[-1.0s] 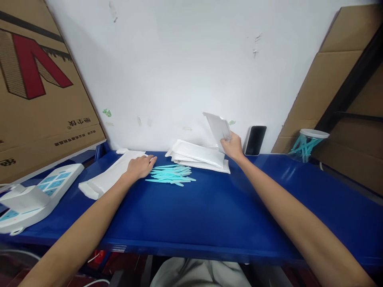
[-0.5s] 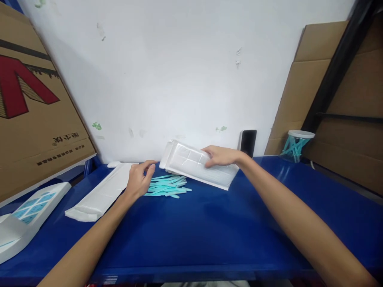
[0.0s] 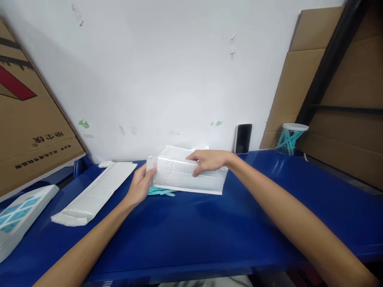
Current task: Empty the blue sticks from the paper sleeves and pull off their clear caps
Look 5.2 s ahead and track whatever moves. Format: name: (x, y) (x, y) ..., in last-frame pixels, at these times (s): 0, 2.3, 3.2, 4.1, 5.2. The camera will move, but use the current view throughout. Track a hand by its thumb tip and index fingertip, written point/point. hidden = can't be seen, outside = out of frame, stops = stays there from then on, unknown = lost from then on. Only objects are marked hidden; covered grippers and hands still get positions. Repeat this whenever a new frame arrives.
white padded paper sleeve: (187, 175) (171, 168) (174, 146) (176, 149) (178, 151)
left hand: (157, 167)/(160, 168) (147, 161)/(151, 156) (154, 167)/(154, 168) (155, 171)/(155, 163) (152, 167)/(145, 169)
right hand: (194, 176)/(189, 174) (202, 159)/(202, 155) (194, 128)/(195, 129) (193, 148)/(192, 143) (193, 148)/(192, 143)

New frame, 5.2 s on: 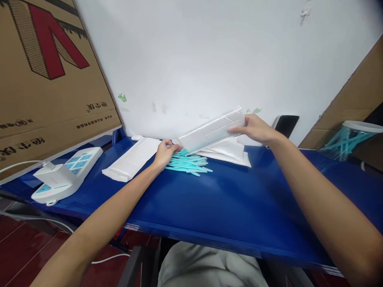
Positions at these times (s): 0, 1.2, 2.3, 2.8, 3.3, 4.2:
white padded paper sleeve: (209, 132) (208, 135) (225, 125) (213, 125) (214, 127) (208, 132)
left hand: (180, 145)/(173, 145) (189, 159)/(191, 155) (187, 156)/(189, 153) (182, 154)/(187, 152) (178, 144)/(175, 140) (186, 148)/(185, 147)
right hand: (228, 131)/(226, 126) (225, 123)/(224, 128) (248, 111)/(249, 113) (232, 109)/(234, 114) (239, 116)/(243, 116) (230, 120)/(231, 119)

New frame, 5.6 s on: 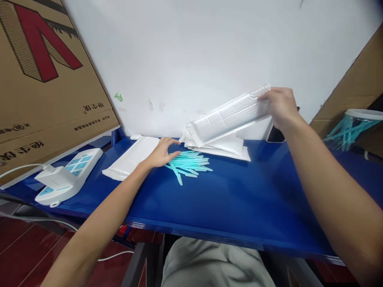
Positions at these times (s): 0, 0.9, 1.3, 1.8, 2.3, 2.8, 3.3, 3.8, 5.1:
white padded paper sleeve: (229, 116) (203, 122) (236, 107) (200, 118) (191, 117) (196, 114) (198, 120) (195, 125) (236, 111)
left hand: (181, 151)/(181, 147) (184, 141)/(185, 140) (170, 147)/(171, 152) (180, 142)/(180, 137) (174, 134)/(172, 131) (161, 135)/(150, 126) (178, 147)/(172, 149) (181, 146)/(179, 143) (176, 148)/(178, 145)
right hand: (259, 99)/(262, 100) (230, 108)/(229, 110) (266, 98)/(271, 98) (228, 115)/(229, 104) (213, 124)/(212, 124) (217, 121)/(216, 120) (216, 127)/(216, 123) (210, 129)/(211, 127) (258, 113)/(259, 105)

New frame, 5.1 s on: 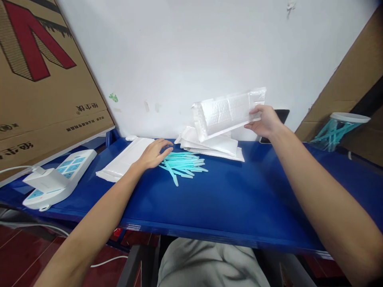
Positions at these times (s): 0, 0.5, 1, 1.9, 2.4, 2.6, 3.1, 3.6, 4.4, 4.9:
white padded paper sleeve: (230, 113) (227, 130) (225, 151) (193, 143) (193, 144) (193, 141) (189, 139) (159, 116) (136, 164) (132, 156)
left hand: (171, 149)/(173, 146) (239, 151)/(216, 100) (226, 152)/(229, 136) (191, 138)/(202, 132) (190, 149)/(190, 133) (189, 146)/(188, 131) (184, 139)/(184, 129) (161, 128)/(151, 116) (118, 144)/(118, 140) (135, 154)/(129, 154)
right hand: (251, 115)/(251, 108) (222, 136)/(220, 136) (222, 128)/(221, 125) (199, 152)/(195, 155) (203, 157)/(197, 156) (201, 151)/(191, 149) (198, 146)/(200, 148) (210, 117)/(208, 114) (168, 145)/(163, 146) (192, 144)/(193, 147)

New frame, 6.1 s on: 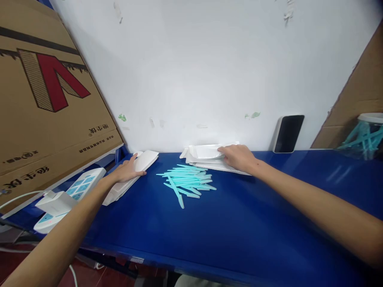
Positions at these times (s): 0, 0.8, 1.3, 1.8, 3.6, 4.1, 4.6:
white padded paper sleeve: (214, 152) (197, 163) (194, 158) (197, 148) hidden (207, 152) (207, 152)
right hand: (228, 157)/(220, 153) (220, 155)/(206, 152) (209, 151)/(212, 133) (207, 126)/(206, 126) unknown

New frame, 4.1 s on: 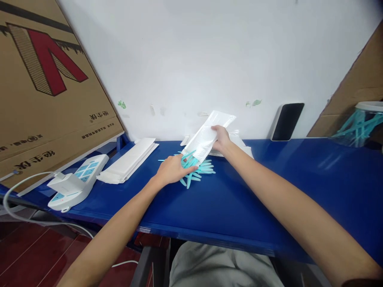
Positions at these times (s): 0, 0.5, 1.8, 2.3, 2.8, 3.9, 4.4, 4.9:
white padded paper sleeve: (208, 137) (208, 137) (240, 144) (240, 144) (240, 144) (240, 144) (229, 146) (228, 146)
bunch of light blue sticks: (188, 162) (187, 161) (174, 153) (169, 150) (176, 153) (179, 151) hidden hidden
left hand: (196, 165)/(184, 165) (191, 162)/(187, 168) (174, 146)/(177, 148) (173, 139)/(172, 146) (175, 143)/(182, 145) (163, 143)/(164, 135) (183, 155)/(184, 158) (184, 149)/(187, 149)
right hand: (211, 128)/(212, 126) (214, 127)/(215, 125) (275, 120)/(290, 107) (198, 174)/(193, 173) (199, 161)/(195, 158) (190, 155)/(183, 152) (236, 160)/(215, 136) (232, 153)/(224, 146)

